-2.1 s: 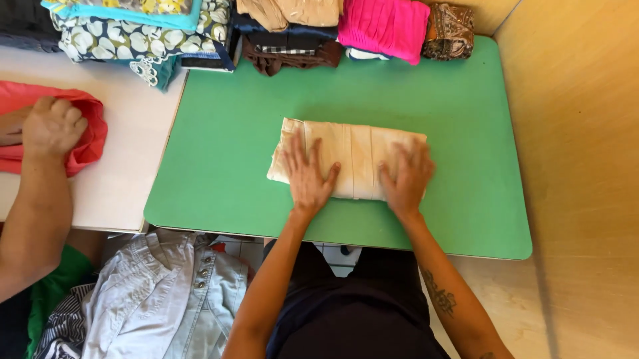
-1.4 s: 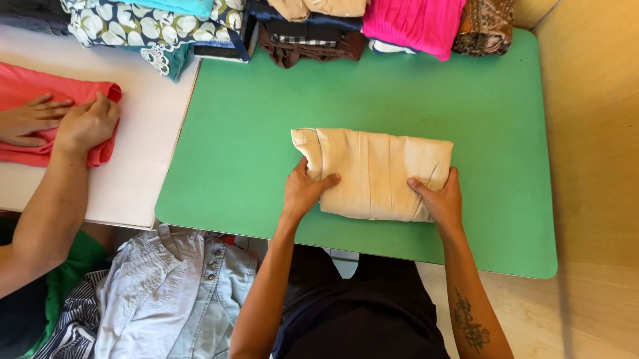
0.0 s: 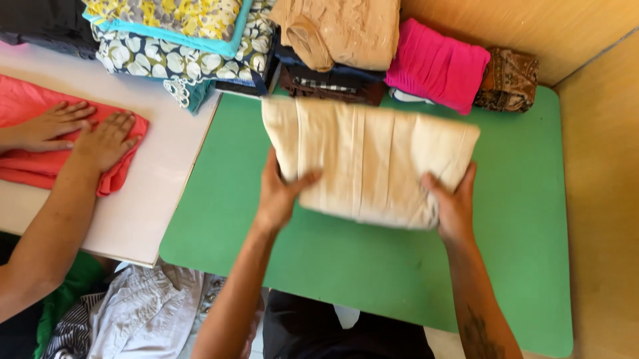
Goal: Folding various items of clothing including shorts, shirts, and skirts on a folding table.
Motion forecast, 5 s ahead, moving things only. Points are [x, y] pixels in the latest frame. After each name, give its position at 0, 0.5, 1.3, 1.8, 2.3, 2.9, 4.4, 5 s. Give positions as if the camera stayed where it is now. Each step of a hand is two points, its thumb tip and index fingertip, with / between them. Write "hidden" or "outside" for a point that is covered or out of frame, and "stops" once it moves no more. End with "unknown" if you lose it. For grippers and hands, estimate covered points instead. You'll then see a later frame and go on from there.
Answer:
beige folded shorts: [367, 162] outside [341, 6] [343, 22] stops
white pleated shorts: [148, 314] [148, 314] [148, 314] [148, 314] [148, 314] [148, 314] [185, 340] [194, 341]
left hand: [327, 172]/[299, 138] outside outside outside [282, 196]/[278, 174] [210, 350]/[209, 343] outside outside/[169, 342]
right hand: [420, 170]/[451, 152] outside outside outside [290, 202]/[276, 174] [219, 351]/[196, 346] [212, 314]/[221, 305] [205, 330]/[204, 310]

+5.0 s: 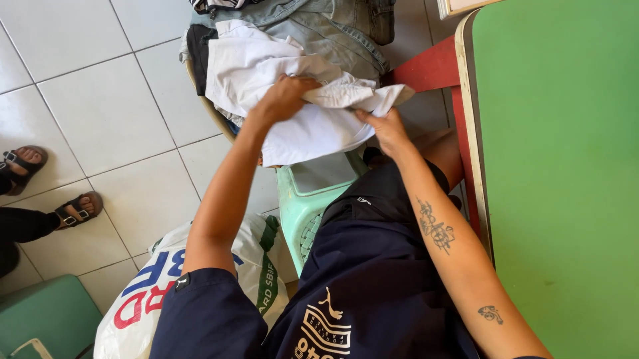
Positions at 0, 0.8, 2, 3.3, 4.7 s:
white pleated shorts: [295, 100] [427, 70] outside [544, 240] [608, 240]
left hand: [302, 98]/[319, 85] [455, 179]/[464, 110] outside outside outside
right hand: [351, 115]/[361, 100] [420, 125]/[427, 97] outside outside outside

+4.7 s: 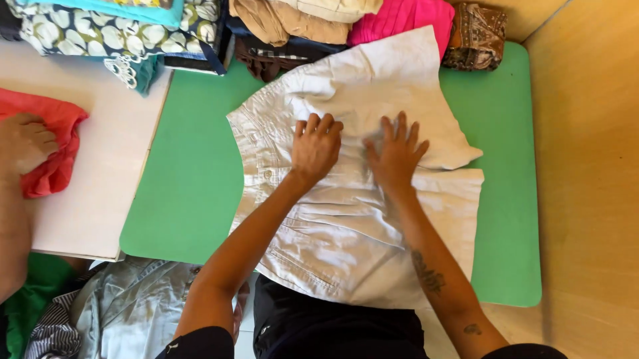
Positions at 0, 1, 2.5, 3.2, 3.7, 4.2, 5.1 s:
white pleated shorts: [359, 179] [368, 164] [364, 174] [362, 171] [362, 171] [362, 171] [363, 177]
left hand: [337, 134]/[339, 130] [351, 207]/[356, 191] [320, 214]/[322, 188] [320, 234]/[326, 208] [346, 213]/[349, 186] [336, 222]/[336, 189] [370, 204]/[361, 166]
right hand: [369, 143]/[385, 120] [362, 207]/[370, 181] [418, 221]/[429, 197] [415, 235]/[430, 211] [341, 218]/[344, 188] [414, 232]/[427, 205] [390, 199]/[397, 173]

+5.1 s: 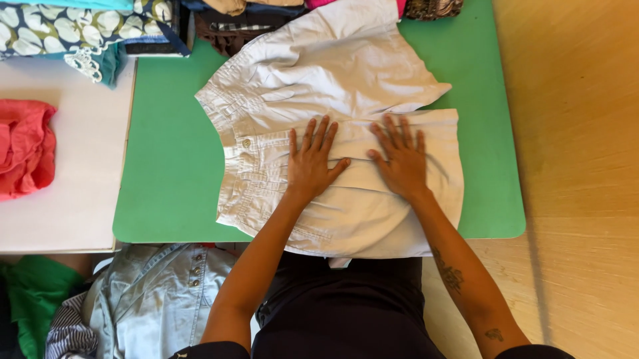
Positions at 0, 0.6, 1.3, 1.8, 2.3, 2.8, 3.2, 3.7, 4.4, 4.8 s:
white pleated shorts: [339, 135] [354, 152] [352, 150] [345, 153] [346, 160] [325, 100] [318, 126] [324, 138] [342, 127] [340, 129]
left hand: [350, 161]/[336, 125] [318, 128]/[302, 98] [302, 127]/[294, 104] [257, 99]/[242, 88] [289, 153]/[271, 76] [239, 65]/[248, 44] [190, 114]/[206, 96] [212, 155]/[219, 156] [252, 171]/[252, 169] [249, 171]/[249, 168]
right hand: [370, 153]/[372, 127] [337, 123]/[333, 98] [379, 69]/[385, 46] [415, 71]/[414, 54] [379, 79]/[377, 46] outside [447, 113]/[429, 103] [395, 210]/[391, 198] [437, 181]/[436, 181] [429, 183]/[433, 184]

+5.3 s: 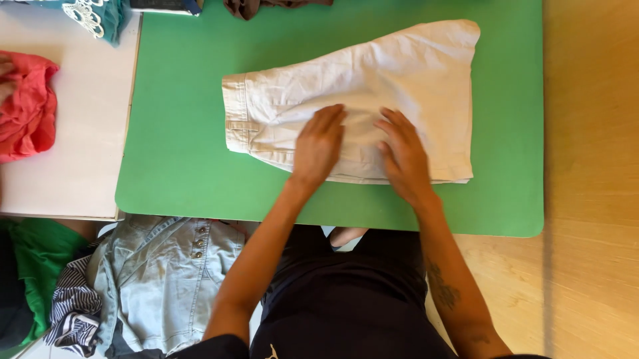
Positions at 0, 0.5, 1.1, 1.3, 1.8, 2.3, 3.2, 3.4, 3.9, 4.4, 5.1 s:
white pleated shorts: [357, 110] [357, 110] [357, 110] [357, 110] [357, 110] [357, 110] [357, 110] [357, 110] [372, 122] [386, 142] [381, 143]
left hand: [339, 128]/[344, 114] [354, 132]/[332, 98] [324, 97]/[311, 62] [326, 98]/[304, 61] [277, 73]/[270, 66] [277, 85]/[270, 72] [350, 107]/[351, 80] [380, 138]/[382, 111] [328, 144]/[335, 114] [370, 80]/[383, 72] [328, 230]/[359, 210]
right hand: [381, 142]/[376, 123] [372, 142]/[384, 111] [318, 85]/[319, 55] [347, 80]/[352, 50] [376, 71]/[386, 47] [392, 56]/[409, 29] [426, 86]/[440, 61] [389, 119]/[400, 92] [409, 156]/[421, 129] [367, 188]/[380, 167] [370, 207]/[379, 174]

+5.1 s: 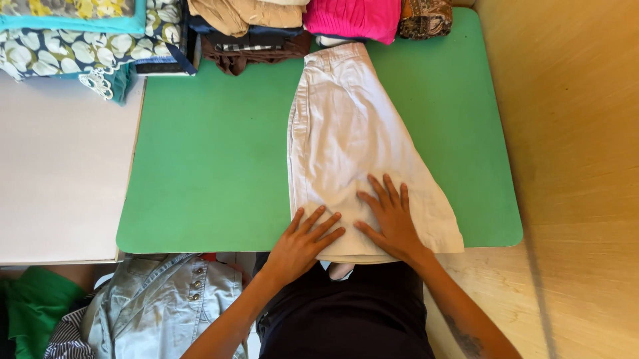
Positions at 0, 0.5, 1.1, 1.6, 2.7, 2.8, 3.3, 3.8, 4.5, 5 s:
white pleated shorts: [357, 165] [350, 162] [347, 137] [344, 124] [350, 125] [350, 125] [350, 125] [350, 118] [361, 146] [360, 146]
left hand: [317, 251]/[343, 228] [291, 227]/[306, 225] [284, 158]/[284, 151] [282, 125]/[277, 127] [342, 150]/[339, 125] [340, 152]/[336, 126] [310, 181]/[311, 136] [298, 157]/[301, 159] [306, 186]/[317, 166] [283, 152]/[282, 148]
right hand: [354, 224]/[359, 193] [434, 248]/[416, 235] [433, 163]/[441, 150] [398, 139]/[416, 135] [349, 150]/[350, 126] [345, 152]/[349, 129] [356, 158]/[365, 130] [385, 189]/[365, 150] [428, 196]/[413, 184] [452, 168]/[463, 144]

